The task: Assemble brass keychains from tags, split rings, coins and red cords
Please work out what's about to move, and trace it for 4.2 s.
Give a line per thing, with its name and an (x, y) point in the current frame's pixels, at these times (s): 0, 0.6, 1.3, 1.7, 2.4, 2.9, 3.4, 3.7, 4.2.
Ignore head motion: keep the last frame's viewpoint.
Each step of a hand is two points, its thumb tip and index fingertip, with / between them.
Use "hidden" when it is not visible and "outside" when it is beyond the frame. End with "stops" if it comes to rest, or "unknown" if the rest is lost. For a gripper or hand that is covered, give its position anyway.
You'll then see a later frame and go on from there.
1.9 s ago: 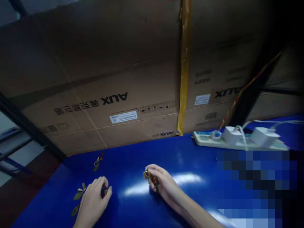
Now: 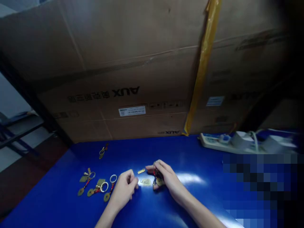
split ring with red cord and coin: (111, 187) (111, 187) (110, 183) (124, 180) (146, 173) (142, 165) (142, 166) (147, 171) (149, 173)
brass keychain with tags and red cord: (157, 177) (163, 170) (154, 180) (164, 171) (164, 174) (169, 170) stops
left hand: (139, 175)/(134, 182) (148, 182)/(147, 174) (113, 184)/(115, 180) (138, 178)/(140, 175) (148, 176)/(150, 176) (144, 162)/(146, 164) (145, 172)/(148, 171) (146, 175)/(149, 178) (146, 178)/(148, 182)
right hand: (154, 160)/(153, 168) (153, 167)/(160, 173) (152, 181)/(151, 181) (159, 172)/(160, 172) (164, 175)/(162, 176) (145, 171)/(143, 168) (149, 166)/(152, 179) (150, 168)/(155, 178) (150, 164)/(154, 181)

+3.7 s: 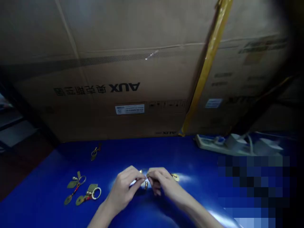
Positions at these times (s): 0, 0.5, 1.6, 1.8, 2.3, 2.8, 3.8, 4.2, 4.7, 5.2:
split ring with red cord and coin: (146, 177) (149, 180) (144, 180) (145, 182) hidden hidden (134, 147) (133, 149) stops
brass keychain with tags and red cord: (174, 177) (174, 177) (174, 177) (174, 177) (174, 177) (174, 177) (175, 183) (160, 178) (152, 174) (158, 173)
left hand: (144, 179)/(147, 182) (145, 183)/(147, 187) (142, 174)/(144, 173) (141, 182)/(149, 178) (128, 164)/(128, 167) (146, 170)/(145, 177) (140, 152)/(140, 147) (156, 165)/(158, 165) (154, 164)/(150, 175) (155, 169)/(152, 178)
right hand: (148, 171)/(154, 183) (150, 168)/(153, 186) (147, 179)/(149, 187) (147, 181)/(150, 190) (150, 176)/(149, 181) (172, 171)/(168, 169) (170, 173)/(172, 178) (160, 165)/(158, 167) (154, 174)/(154, 180) (152, 174)/(152, 182)

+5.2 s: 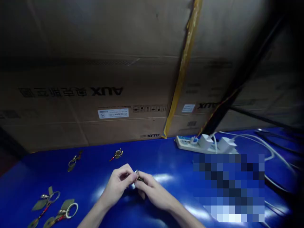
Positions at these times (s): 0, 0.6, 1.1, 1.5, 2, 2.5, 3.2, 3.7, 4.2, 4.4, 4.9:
brass keychain with tags and red cord: (138, 177) (138, 172) (145, 178) (152, 166) (152, 158) (152, 151) stops
brass keychain with tags and red cord: (64, 212) (64, 212) (64, 212) (64, 212) (69, 207) (109, 202) (130, 182) (134, 182) (136, 182) (145, 179) (155, 182)
brass keychain with tags and red cord: (46, 205) (46, 205) (46, 205) (46, 205) (46, 205) (46, 205) (46, 205) (46, 205) (46, 205) (46, 205) (65, 202)
left hand: (137, 173)/(134, 183) (136, 170)/(136, 178) (139, 171)/(138, 177) (101, 189)/(104, 183) (68, 214)/(77, 203) (105, 192)/(106, 199) (133, 181)/(133, 185) (134, 179)/(134, 187) (134, 180)/(130, 197) (132, 181)/(133, 190) (74, 200)/(74, 188)
right hand: (133, 179)/(134, 186) (139, 174)/(138, 183) (146, 163)/(139, 167) (148, 156)/(144, 161) (149, 150)/(149, 147) (121, 200)/(117, 184) (131, 186)/(128, 190) (136, 183)/(135, 186) (140, 177)/(139, 182) (145, 167)/(140, 172) (156, 168)/(153, 172)

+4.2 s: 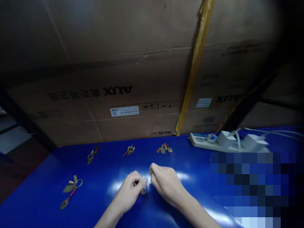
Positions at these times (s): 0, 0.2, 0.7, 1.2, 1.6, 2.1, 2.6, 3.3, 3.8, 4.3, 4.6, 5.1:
brass keychain with tags and red cord: (149, 177) (158, 175) (168, 179) (177, 183) (185, 176) stops
brass keychain with tags and red cord: (72, 190) (72, 190) (87, 189) (101, 189) (125, 184) (137, 181) (138, 170) (144, 167) (145, 169) (140, 177) (139, 185) (140, 179)
small brass gourd charm: hidden hidden hidden hidden hidden hidden hidden hidden hidden (154, 158) (149, 161) (141, 164)
left hand: (147, 175)/(143, 191) (145, 176)/(146, 184) (94, 189)/(94, 178) (108, 198)/(113, 180) (126, 188)/(130, 188) (137, 174)/(139, 176) (139, 166)/(140, 169) (142, 166)/(141, 175) (144, 167)/(144, 175) (142, 166)/(144, 174) (141, 167)/(147, 176) (146, 178)/(147, 178)
right hand: (152, 173)/(152, 178) (157, 163)/(152, 168) (168, 166)/(166, 169) (173, 166)/(171, 159) (166, 188)/(159, 170) (150, 188)/(147, 162) (138, 170)/(136, 176) (144, 171)/(144, 178) (147, 170)/(146, 175) (152, 160)/(148, 159) (143, 174)/(135, 168) (157, 156)/(154, 158)

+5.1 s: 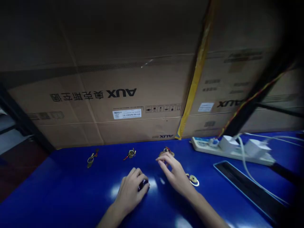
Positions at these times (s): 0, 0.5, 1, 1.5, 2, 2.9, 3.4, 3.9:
small brass gourd charm: (144, 169) (137, 172) (137, 172) (137, 172) hidden hidden hidden hidden
left hand: (149, 184)/(150, 183) (135, 184)/(138, 183) (140, 184)/(139, 155) (141, 180)/(131, 152) outside/(155, 170) (143, 182)/(146, 181) (141, 177)/(142, 177) (140, 178)/(141, 180)
right hand: (160, 160)/(157, 162) (150, 181)/(146, 177) (144, 190)/(140, 166) (145, 184)/(148, 151) (139, 216)/(136, 163) (150, 178)/(147, 173) (145, 177)/(143, 180) (144, 176)/(140, 176)

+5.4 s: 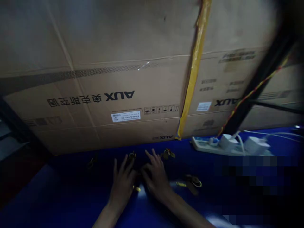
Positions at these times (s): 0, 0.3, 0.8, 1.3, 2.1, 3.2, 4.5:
small brass gourd charm: hidden hidden (139, 171) (140, 171) (134, 167) (134, 170) (132, 170)
left hand: (134, 174)/(138, 174) (135, 176)/(140, 173) (136, 177)/(140, 176) (138, 178)/(142, 179) (133, 169)/(135, 170) (131, 170)/(133, 170) (129, 170)/(132, 170)
right hand: (144, 170)/(142, 171) (144, 171)/(142, 172) (144, 172)/(142, 172) (145, 171)/(142, 172) (141, 176)/(139, 177) (143, 170)/(141, 171) (137, 179)/(135, 180)

